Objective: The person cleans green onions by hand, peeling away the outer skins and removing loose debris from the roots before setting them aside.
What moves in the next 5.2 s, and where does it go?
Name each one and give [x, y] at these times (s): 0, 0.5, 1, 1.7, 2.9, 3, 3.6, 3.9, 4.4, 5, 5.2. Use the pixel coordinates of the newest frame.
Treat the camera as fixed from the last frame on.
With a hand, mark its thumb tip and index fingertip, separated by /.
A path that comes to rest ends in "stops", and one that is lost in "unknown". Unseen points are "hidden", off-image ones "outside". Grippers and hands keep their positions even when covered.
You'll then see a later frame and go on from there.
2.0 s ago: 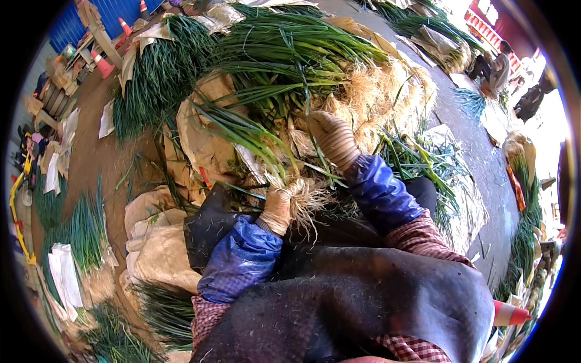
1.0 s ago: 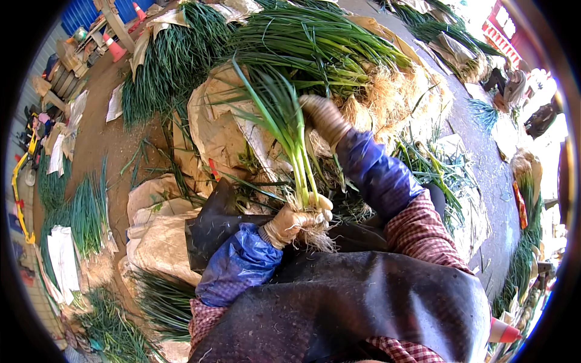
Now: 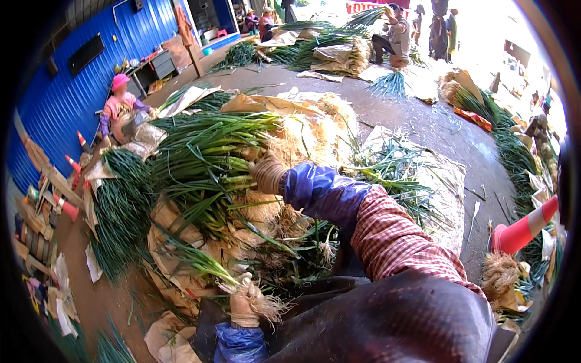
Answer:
bunch of green onions: [211, 267] [215, 288] [224, 278] [226, 281] [222, 279] [221, 280] [223, 274] [223, 280] [229, 280] [227, 281] [231, 277]
pair of green onions: [231, 159] [252, 173] [242, 237] [247, 241] [245, 238] [246, 239] [246, 237] [246, 240] [250, 241] hidden hidden
left hand: [245, 278]/[249, 275] [247, 290]/[246, 278] [263, 285]/[263, 278] [263, 278]/[268, 274] [258, 276]/[257, 271] [258, 276]/[257, 271] [265, 281]/[257, 276] [259, 279]/[260, 275] [262, 280]/[268, 275] [241, 293]/[258, 287] [248, 291]/[267, 283]
right hand: [251, 179]/[246, 164] [272, 193]/[266, 199] [244, 239]/[242, 246] [290, 275]/[286, 273] [275, 236]/[265, 230] [278, 225]/[269, 215] [265, 272]/[266, 271] [285, 274]/[284, 277] [265, 260]/[252, 256] [272, 262]/[258, 242] [256, 267]/[243, 257]

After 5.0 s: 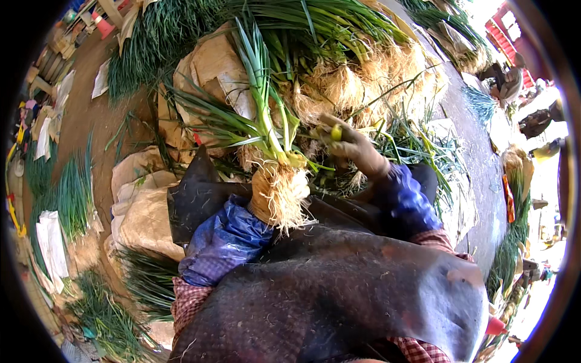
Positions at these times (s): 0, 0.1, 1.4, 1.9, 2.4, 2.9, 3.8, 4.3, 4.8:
bunch of green onions: [268, 136] [274, 135] [259, 137] [251, 144] [274, 145] [261, 129] [244, 135] [244, 137] [237, 140]
green onion: hidden hidden hidden hidden hidden hidden [291, 108] [278, 104] [271, 106]
left hand: [274, 160]/[299, 163] [282, 162]/[309, 166] [271, 157]/[299, 152] [270, 185]/[290, 174] [304, 199]/[322, 178] [296, 160]/[307, 146] [275, 167]/[286, 150] [271, 169]/[281, 151] [265, 169]/[273, 152]
right hand: [333, 148]/[325, 118] [315, 141]/[294, 124] [331, 179]/[328, 167] [314, 183]/[310, 179] [273, 84]/[272, 76] [323, 63]/[299, 67] [294, 151]/[295, 148] [285, 117]/[286, 128] [357, 85]/[342, 78]

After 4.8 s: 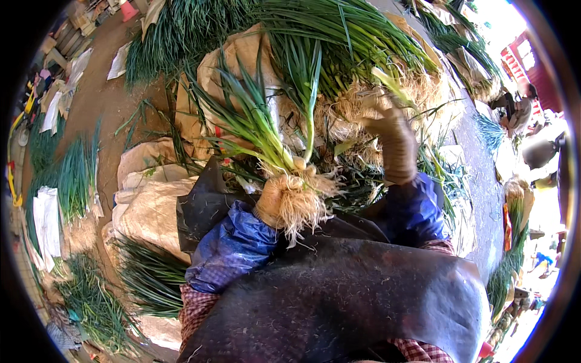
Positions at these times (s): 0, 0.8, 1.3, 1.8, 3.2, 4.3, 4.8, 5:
green onion: [310, 118] [316, 99] [318, 119] [325, 125] hidden hidden hidden hidden
green onion: hidden hidden hidden hidden [307, 79] [313, 114] [319, 124] [323, 127]
left hand: [296, 180]/[305, 164] [300, 175]/[311, 169] [308, 182]/[317, 176] [307, 176]/[309, 176] [292, 168]/[298, 163] [313, 182]/[316, 175] [298, 173]/[305, 167] [300, 175]/[316, 173]
right hand: [397, 112]/[381, 102] [304, 130]/[304, 126] [323, 104]/[320, 109] [314, 177]/[315, 173] [310, 98]/[316, 89] [306, 147]/[311, 148] [429, 151]/[414, 143] [391, 152]/[376, 149]

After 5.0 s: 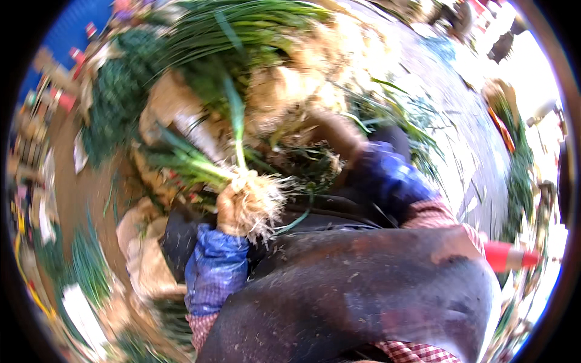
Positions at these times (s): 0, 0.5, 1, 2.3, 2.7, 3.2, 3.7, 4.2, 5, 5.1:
pair of green onions: hidden hidden hidden [227, 122] [236, 122] [233, 125] [248, 130] [249, 119] [226, 139] [222, 142]
left hand: [237, 183]/[253, 174] [256, 189]/[264, 186] [246, 187]/[255, 175] [246, 187]/[249, 169] [250, 185]/[252, 168] [249, 181]/[253, 170] [235, 179]/[241, 167] [230, 181]/[241, 170] [230, 199]/[249, 175] [227, 198]/[248, 171]
right hand: [308, 119]/[296, 124] [243, 171]/[234, 159] [261, 163]/[256, 164] [244, 149]/[232, 144] [242, 122]/[238, 130] [249, 152]/[251, 154] [255, 172]/[256, 174] [278, 141]/[258, 128] [268, 195]/[276, 191] [267, 176]/[272, 172]

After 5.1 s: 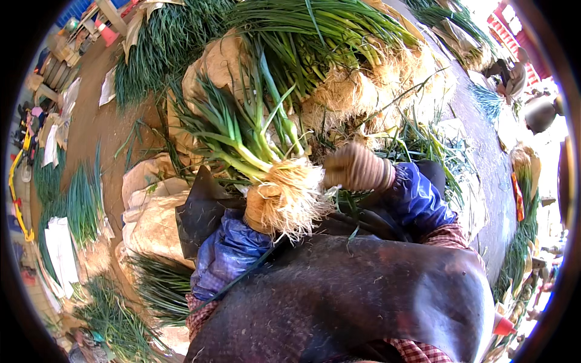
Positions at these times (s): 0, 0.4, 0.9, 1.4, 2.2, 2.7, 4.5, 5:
bunch of green onions: [259, 159] [267, 159] [266, 160] [267, 158] [264, 161] [263, 159] [269, 156] [286, 160]
pair of green onions: [289, 127] [287, 122] [291, 118] [300, 123] [288, 123] [293, 109] hidden hidden
left hand: [279, 187]/[304, 165] [300, 193]/[317, 175] [301, 183]/[316, 169] [297, 176]/[314, 168] [287, 178]/[304, 166] [287, 178]/[301, 170] [307, 187]/[311, 170] [312, 192]/[314, 175]
right hand: [324, 177]/[328, 174] [287, 122]/[305, 122] [313, 132]/[307, 132] [336, 156]/[329, 153] [307, 129]/[293, 145] [304, 137]/[303, 140] [341, 175]/[334, 157] [333, 186]/[333, 186]

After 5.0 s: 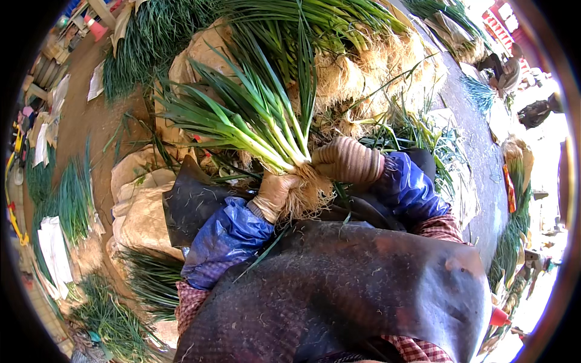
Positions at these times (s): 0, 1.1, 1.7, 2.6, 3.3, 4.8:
bunch of green onions: [272, 145] [240, 131] [243, 140] stops
thin green onions: hidden [270, 68] [296, 87] [282, 102] [279, 96] [273, 103]
left hand: [299, 178]/[301, 160] [258, 164]/[274, 140] [270, 166]/[283, 142] [285, 160]/[292, 150] [276, 167]/[288, 161] [273, 167]/[291, 151]
right hand: [319, 171]/[320, 171] [267, 98]/[275, 90] [298, 105]/[279, 113] [330, 112]/[313, 127] [277, 110]/[276, 116] [288, 141]/[289, 136]

